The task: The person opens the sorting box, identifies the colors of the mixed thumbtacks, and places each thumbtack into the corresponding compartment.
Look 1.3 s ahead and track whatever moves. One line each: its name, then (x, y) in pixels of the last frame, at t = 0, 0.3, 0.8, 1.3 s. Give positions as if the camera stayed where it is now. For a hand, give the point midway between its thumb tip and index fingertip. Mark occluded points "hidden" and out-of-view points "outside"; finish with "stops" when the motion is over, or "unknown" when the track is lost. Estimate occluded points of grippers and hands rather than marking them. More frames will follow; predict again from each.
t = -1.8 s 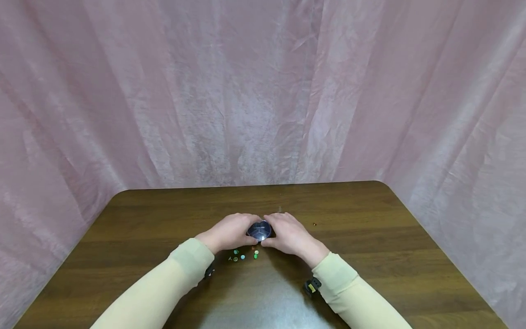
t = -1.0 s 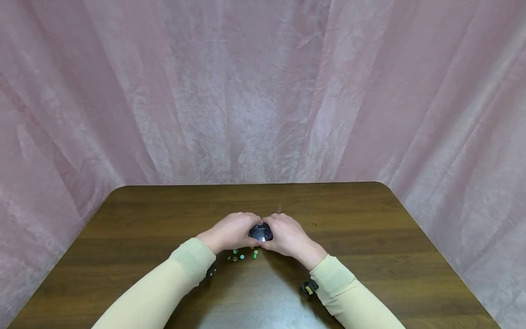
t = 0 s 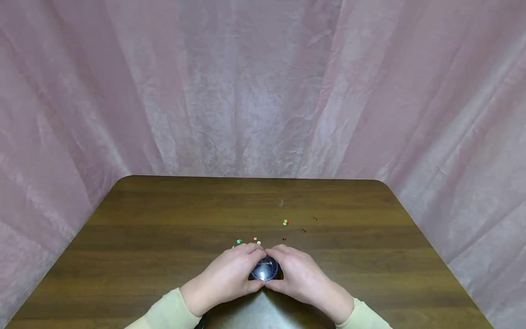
round blue sorting box with clear lid: (265, 268) (263, 273) (264, 273) (265, 281)
left hand: (263, 269) (262, 273) (263, 273) (262, 280)
right hand: (263, 267) (261, 272) (264, 273) (265, 280)

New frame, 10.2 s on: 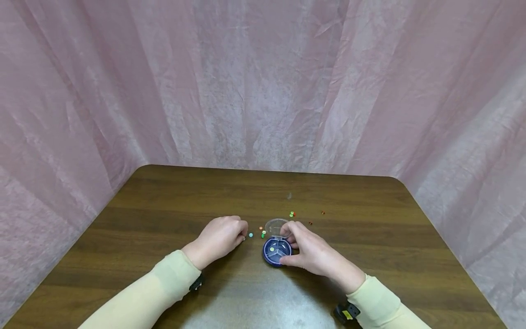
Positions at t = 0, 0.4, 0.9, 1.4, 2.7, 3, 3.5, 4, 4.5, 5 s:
pale green thumbtack: hidden hidden (252, 216) (248, 210) (270, 251) stops
light blue thumbtack: (251, 235) (251, 235) (251, 235) (251, 235) (251, 235) (251, 235) (251, 235) (252, 235) (253, 236) (257, 225)
left hand: (239, 236) (240, 235) (251, 217) (249, 212) (264, 241) (244, 228) (247, 232) stops

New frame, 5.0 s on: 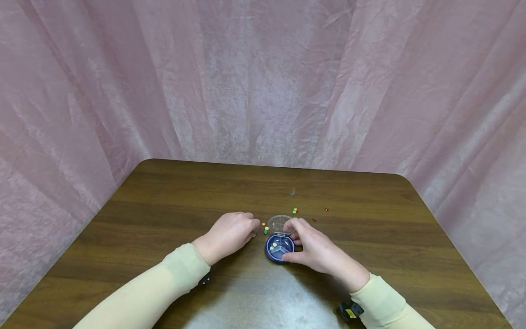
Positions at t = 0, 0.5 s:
light blue thumbtack: (259, 222) (264, 210)
left hand: (252, 232) (262, 212)

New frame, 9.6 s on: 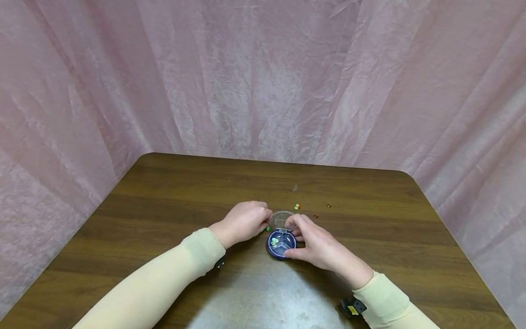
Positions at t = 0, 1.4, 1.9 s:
light green thumbtack: hidden (258, 199) (282, 229)
left hand: (264, 224) (259, 201) (278, 230)

